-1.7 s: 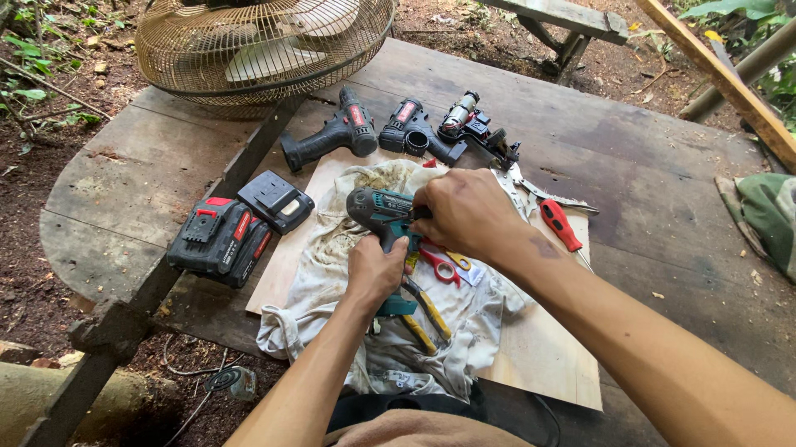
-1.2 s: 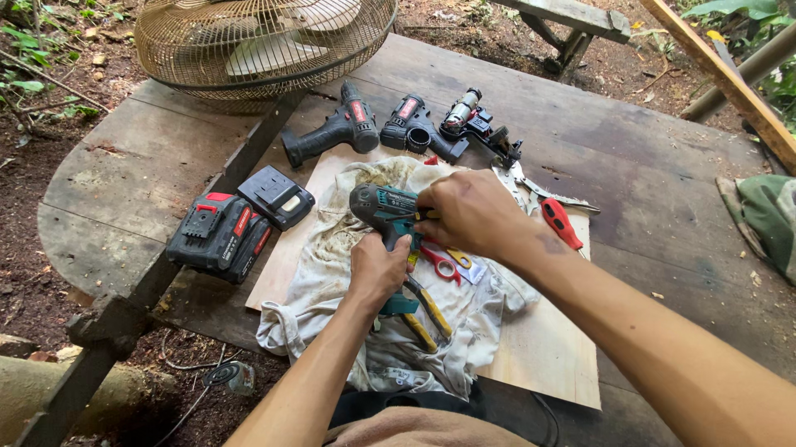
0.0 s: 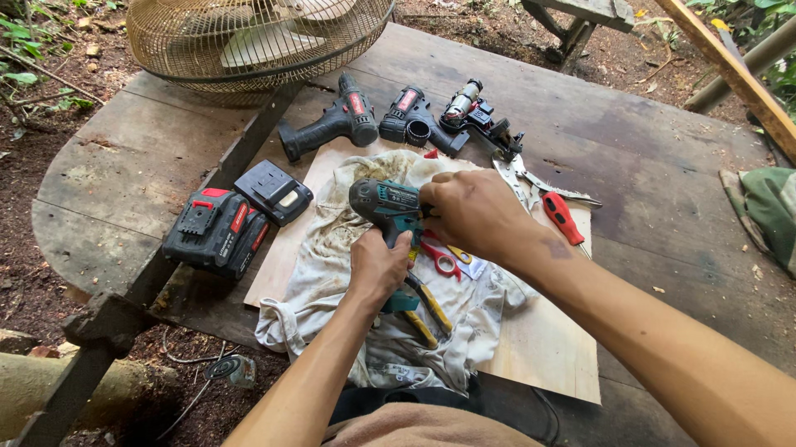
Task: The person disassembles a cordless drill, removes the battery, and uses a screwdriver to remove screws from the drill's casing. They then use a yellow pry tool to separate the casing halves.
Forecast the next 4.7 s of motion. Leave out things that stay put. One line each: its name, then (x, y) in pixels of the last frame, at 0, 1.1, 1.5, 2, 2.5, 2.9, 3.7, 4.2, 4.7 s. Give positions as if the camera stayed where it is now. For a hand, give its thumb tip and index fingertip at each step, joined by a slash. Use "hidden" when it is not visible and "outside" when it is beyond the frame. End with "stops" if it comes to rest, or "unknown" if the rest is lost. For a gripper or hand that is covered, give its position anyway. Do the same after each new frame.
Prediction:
left hand: (410, 233)/(402, 246) (411, 234)/(389, 219) stops
right hand: (429, 225)/(431, 206) (428, 234)/(424, 215) (425, 235)/(430, 206) (425, 239)/(439, 226) (421, 224)/(442, 223) (431, 232)/(440, 213) (426, 234)/(440, 222) (429, 232)/(438, 218) (424, 243)/(422, 214)

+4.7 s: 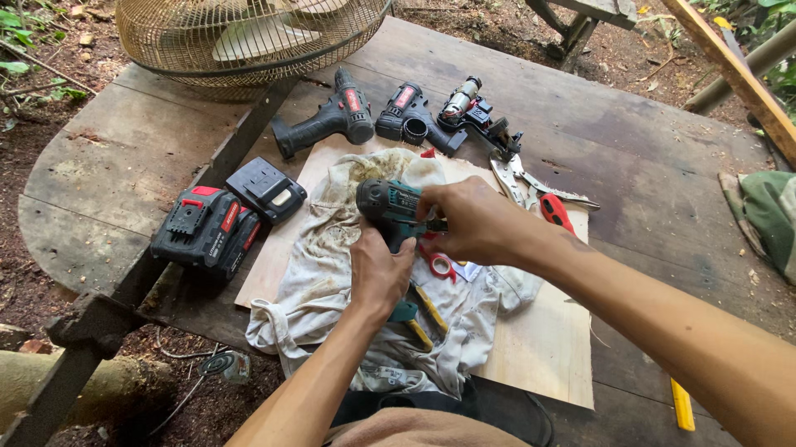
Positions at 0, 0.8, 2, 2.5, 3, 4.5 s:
yellow and black screwdriver: (435, 225) (435, 229) (434, 221) (430, 227) (428, 233) (433, 245)
right hand: (422, 246)/(421, 216) (429, 242)/(428, 226) (426, 237)/(419, 215) (424, 244)/(417, 223) (426, 251)/(406, 230) (418, 262)/(412, 236)

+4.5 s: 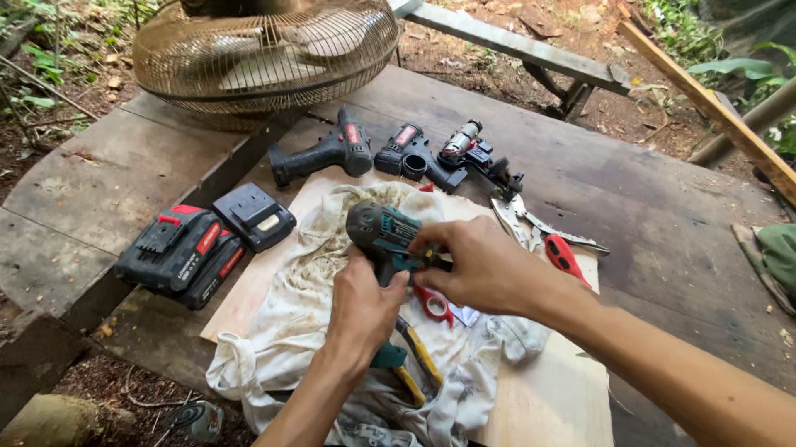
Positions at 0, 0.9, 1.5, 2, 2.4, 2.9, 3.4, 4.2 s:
right hand: (417, 279)/(411, 249) (434, 266)/(405, 240) (428, 273)/(404, 248) (417, 270)/(414, 252) (418, 270)/(416, 249) (437, 275)/(429, 243) (437, 270)/(420, 249) (442, 261)/(442, 262)

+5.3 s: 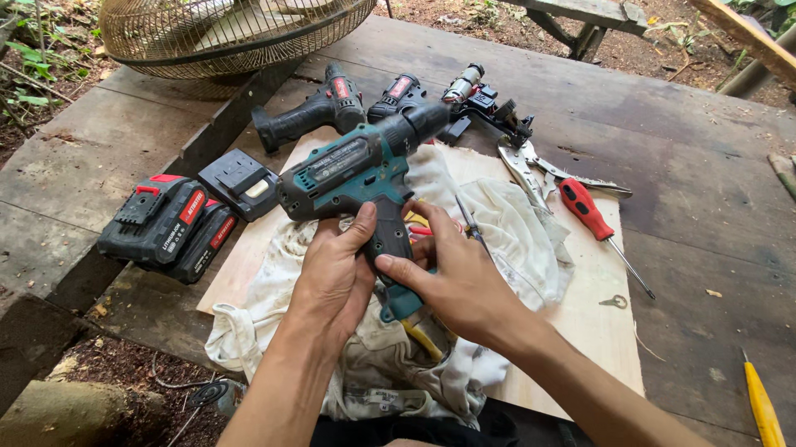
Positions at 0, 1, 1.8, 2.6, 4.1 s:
teal cordless drill: (371, 192) (409, 206) (417, 212) (417, 221) (393, 217)
small black battery pack: (241, 184) (241, 184) (241, 184) (241, 184) (277, 174)
left hand: (367, 203)/(371, 183) (351, 215)/(372, 197) (389, 196)/(411, 204) (315, 217)/(319, 210) (289, 201)/(265, 177)
right hand: (388, 266)/(413, 210) (418, 261)/(438, 180) (434, 227)/(445, 194) (438, 231)/(432, 193) (417, 223)/(409, 180)

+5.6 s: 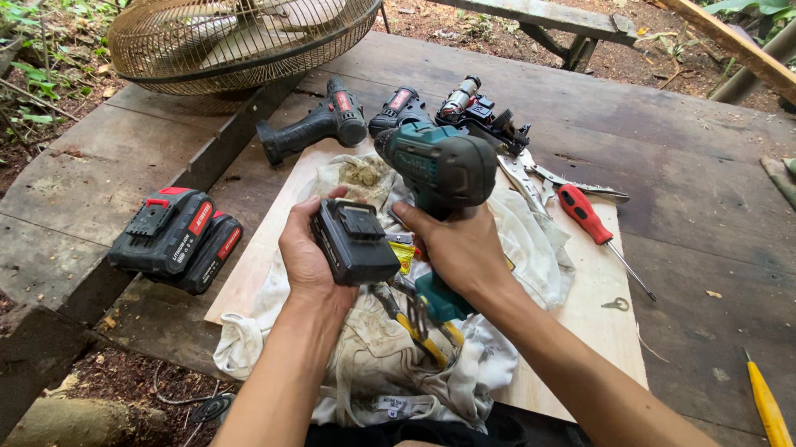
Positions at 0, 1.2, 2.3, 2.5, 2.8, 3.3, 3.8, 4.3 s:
teal cordless drill: (438, 192) (494, 170) (498, 182) (499, 173) (477, 160) (420, 176) (398, 192) (377, 184)
small black battery pack: (354, 241) (375, 234) (389, 240) (380, 231) (358, 207) (330, 203) (319, 206) (307, 210)
left hand: (312, 197)/(346, 185) (351, 176)/(356, 185) (371, 181)/(375, 199) (359, 180)/(364, 195) (314, 177)/(309, 165) (281, 195)/(282, 173) (293, 212)/(283, 190) (392, 200)/(409, 192)
right hand: (398, 209)/(412, 220) (466, 159)/(453, 150) (459, 173)/(457, 167) (459, 161)/(455, 154) (444, 161)/(439, 171) (409, 213)/(424, 190) (392, 230)/(417, 185) (392, 207)/(418, 158)

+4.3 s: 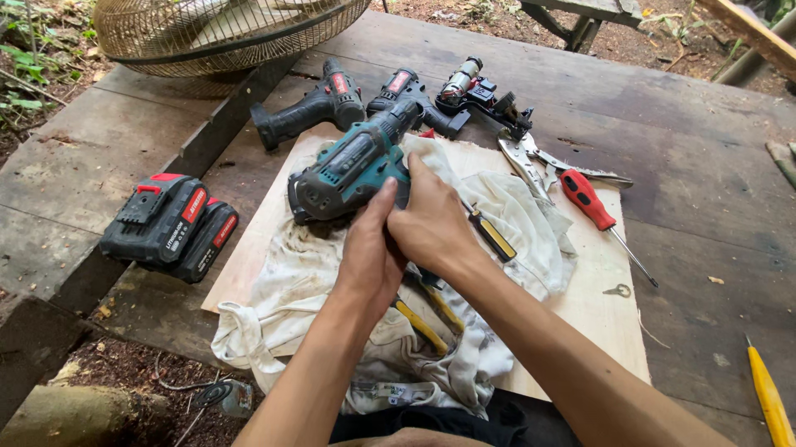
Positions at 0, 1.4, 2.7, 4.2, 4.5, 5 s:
teal cordless drill: (371, 174) (363, 183) (327, 161) (344, 162) (351, 153) (378, 142)
left hand: (386, 190)/(404, 182) (380, 184)/(393, 184) (326, 136)/(340, 155) (326, 124)/(372, 130) (336, 120)/(370, 120) (337, 106)/(376, 109)
right hand: (386, 197)/(412, 146) (478, 204)/(477, 200) (485, 206)/(490, 205) (385, 176)/(393, 164) (399, 150)/(407, 137) (397, 114)/(400, 105)

